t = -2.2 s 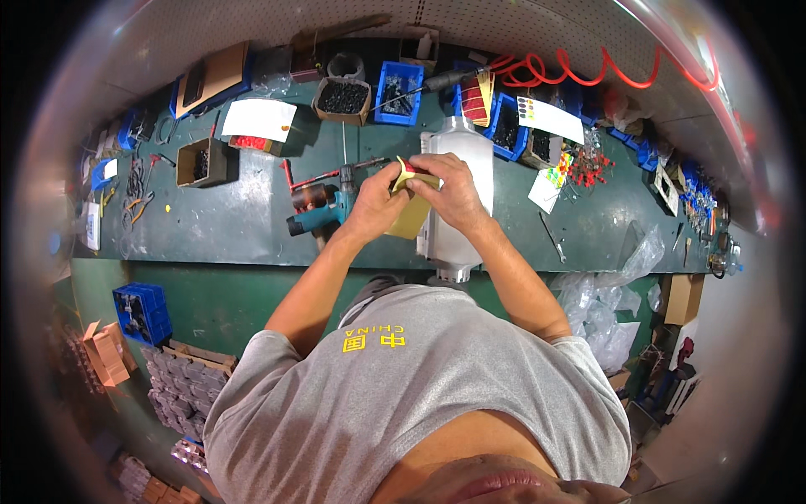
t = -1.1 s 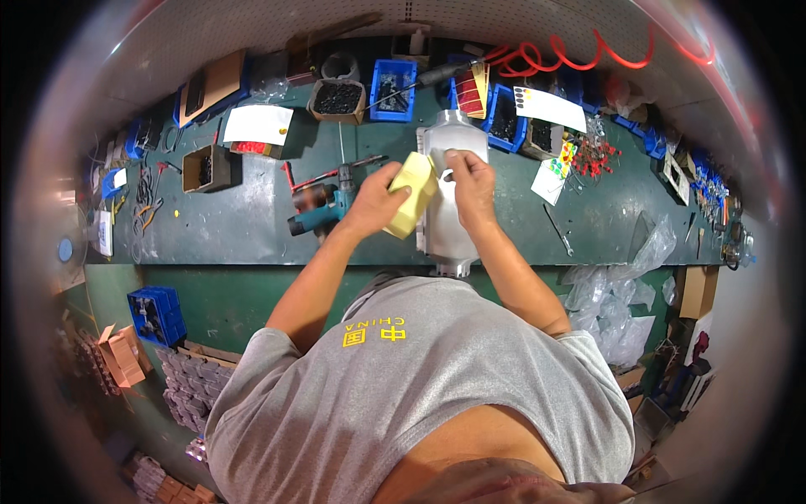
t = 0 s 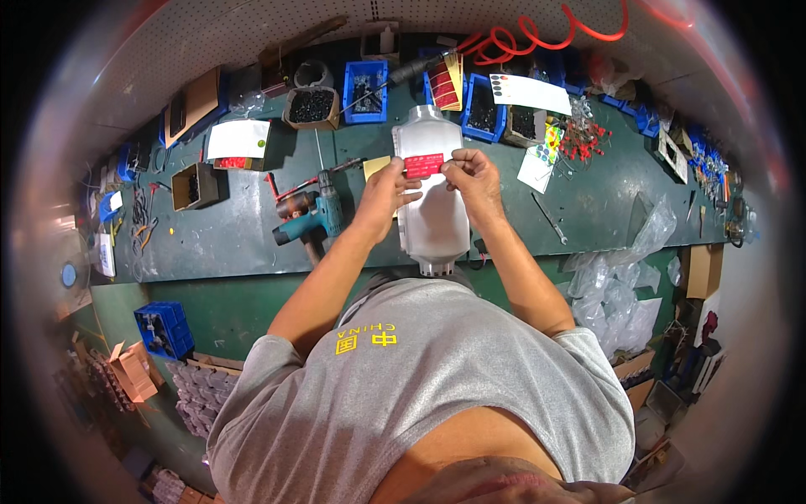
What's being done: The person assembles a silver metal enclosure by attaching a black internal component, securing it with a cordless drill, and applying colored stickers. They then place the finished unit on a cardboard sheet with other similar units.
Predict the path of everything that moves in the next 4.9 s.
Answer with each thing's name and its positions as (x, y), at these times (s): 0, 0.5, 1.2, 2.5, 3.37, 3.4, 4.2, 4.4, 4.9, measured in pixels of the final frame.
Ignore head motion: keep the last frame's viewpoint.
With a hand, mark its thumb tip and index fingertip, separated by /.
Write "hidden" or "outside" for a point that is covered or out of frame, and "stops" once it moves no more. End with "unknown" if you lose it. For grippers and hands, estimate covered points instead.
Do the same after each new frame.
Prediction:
red label sticker: (423, 165) (429, 161) (431, 139) (427, 137) (430, 136) (430, 135) (433, 133) (428, 132) (419, 131)
left hand: (396, 158)/(416, 166) (413, 167)/(413, 175) (418, 143)/(410, 149) (418, 142)/(409, 149) (421, 132)/(400, 113) (420, 132)/(399, 113) (431, 141)/(401, 109) (388, 177)/(364, 150) (399, 263)/(419, 259)
right hand: (445, 166)/(451, 157) (448, 164)/(454, 158) (445, 140)/(456, 134) (444, 138)/(455, 132) (442, 133)/(466, 111) (443, 133)/(466, 112) (442, 139)/(466, 115) (440, 128)/(457, 105) (420, 98)/(414, 100)

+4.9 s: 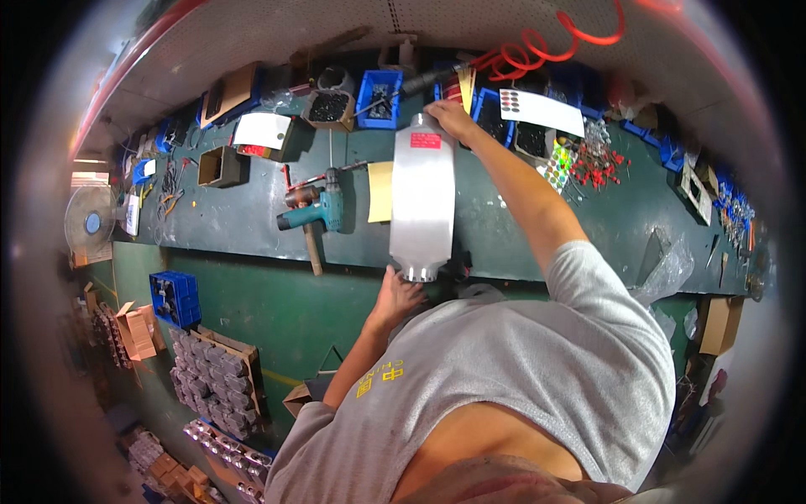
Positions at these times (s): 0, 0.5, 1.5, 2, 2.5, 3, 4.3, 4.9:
silver metal enclosure: (422, 199) (446, 216) (564, 227) (531, 235) (527, 228) (541, 242) stops
red label sticker: (426, 140) (484, 171) hidden hidden hidden hidden hidden hidden
left hand: (391, 265)/(413, 266) (367, 255)/(367, 256) (556, 170)/(558, 159) (568, 190)/(559, 173) (565, 198)/(570, 178) stops
right hand: (429, 108)/(424, 110) (497, 147)/(493, 156) (531, 229)/(523, 230) (590, 233)/(580, 223) (602, 252)/(592, 246) (497, 272)/(490, 272) (507, 283)/(498, 279) (482, 244)/(473, 249)

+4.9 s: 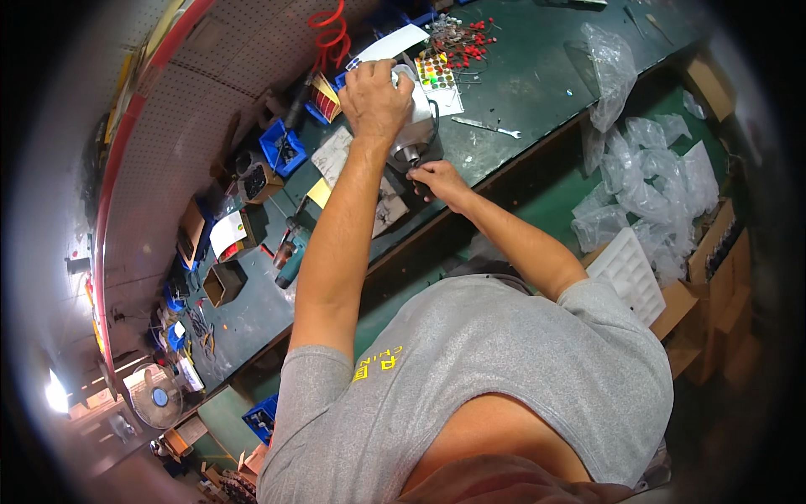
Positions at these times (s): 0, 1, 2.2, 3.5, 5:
silver metal enclosure: (405, 120) (385, 128) (331, 261) (305, 469) outside
left hand: (402, 75)/(392, 64) (378, 99)/(364, 82) (283, 343)/(280, 332) outside/(326, 501) outside
right hand: (411, 172)/(412, 182) (458, 147)/(456, 149) (338, 154)/(348, 168) (265, 435)/(269, 431) outside

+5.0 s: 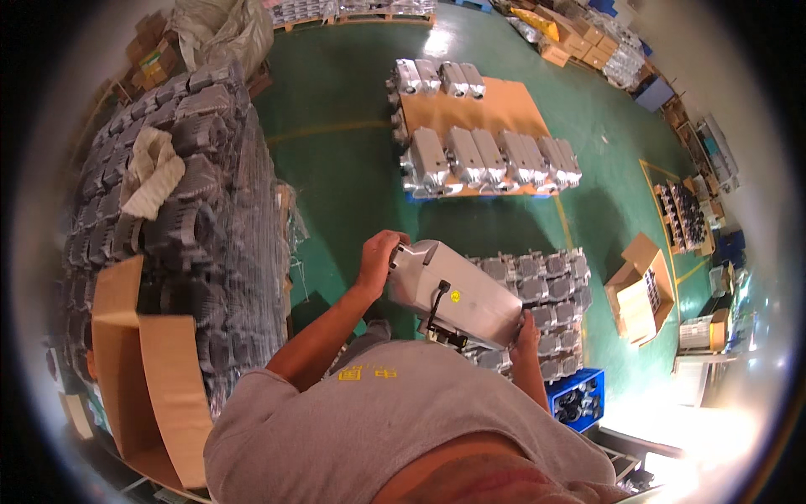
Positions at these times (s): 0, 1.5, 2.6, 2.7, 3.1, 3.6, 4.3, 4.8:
silver metal enclosure: (456, 295) (365, 33) (384, 4) (388, 2) (411, 5) (440, 8) (467, 22) (478, 50)
left hand: (394, 236)/(407, 243) (336, 10)/(341, 14) outside outside outside outside (483, 17)/(479, 21) (483, 42)/(478, 45)
right hand: (528, 310)/(519, 317) (414, 50)/(410, 56) (412, 22)/(405, 32) (411, 20)/(404, 29) (421, 24)/(413, 31) (447, 24)/(438, 30) (466, 31)/(459, 34) (488, 63)/(482, 66)

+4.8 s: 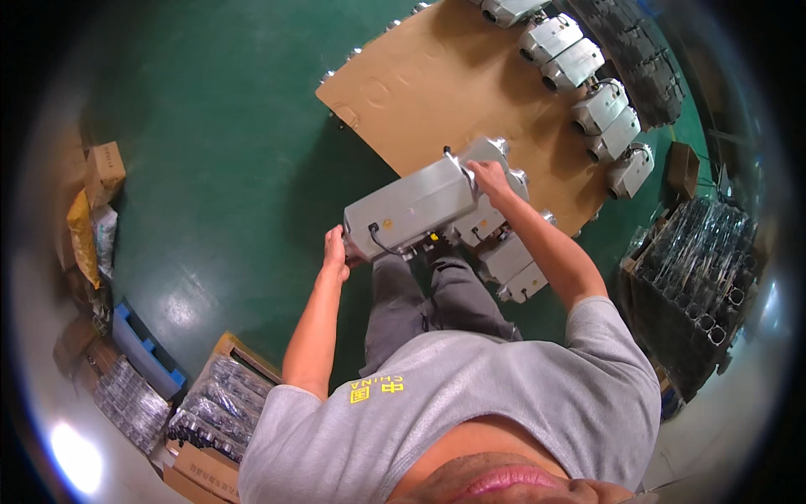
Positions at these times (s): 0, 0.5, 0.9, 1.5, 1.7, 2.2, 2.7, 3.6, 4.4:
silver metal enclosure: (411, 209) (409, 141) (422, 136) stops
left hand: (339, 224)/(346, 226) (354, 168)/(358, 169) (369, 161)/(373, 161) (373, 161)/(377, 159) (367, 166)/(374, 167) (373, 168)/(385, 169) (374, 168)/(387, 169) (365, 183)/(368, 187) (323, 274)/(326, 273)
right hand: (470, 164)/(472, 172) (455, 99)/(454, 99) (466, 98)/(467, 96) (466, 100)/(468, 95) (466, 99)/(470, 96) (468, 93)/(468, 98) (468, 91)/(469, 95) (477, 102)/(483, 97) (509, 296)/(506, 295)

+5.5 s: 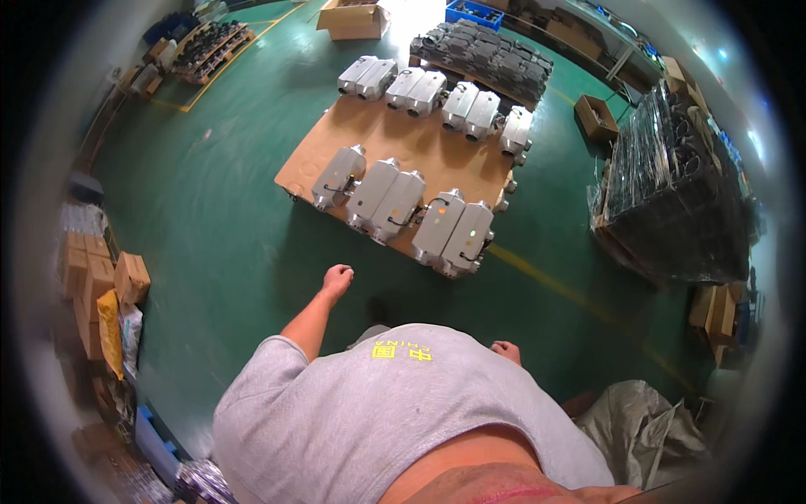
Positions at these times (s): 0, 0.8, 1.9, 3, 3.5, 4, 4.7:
left hand: (349, 275)/(350, 279) (395, 302)/(392, 298) (515, 222)/(498, 180) (411, 250)/(397, 220) (474, 310)/(460, 308) (414, 290)/(406, 297) (462, 251)/(456, 254)
right hand: (491, 344)/(490, 341) (511, 369)/(511, 366) (506, 381)/(503, 382) (505, 378)/(504, 376) (507, 383)/(505, 384) (541, 363)/(539, 367) (591, 293)/(589, 295)

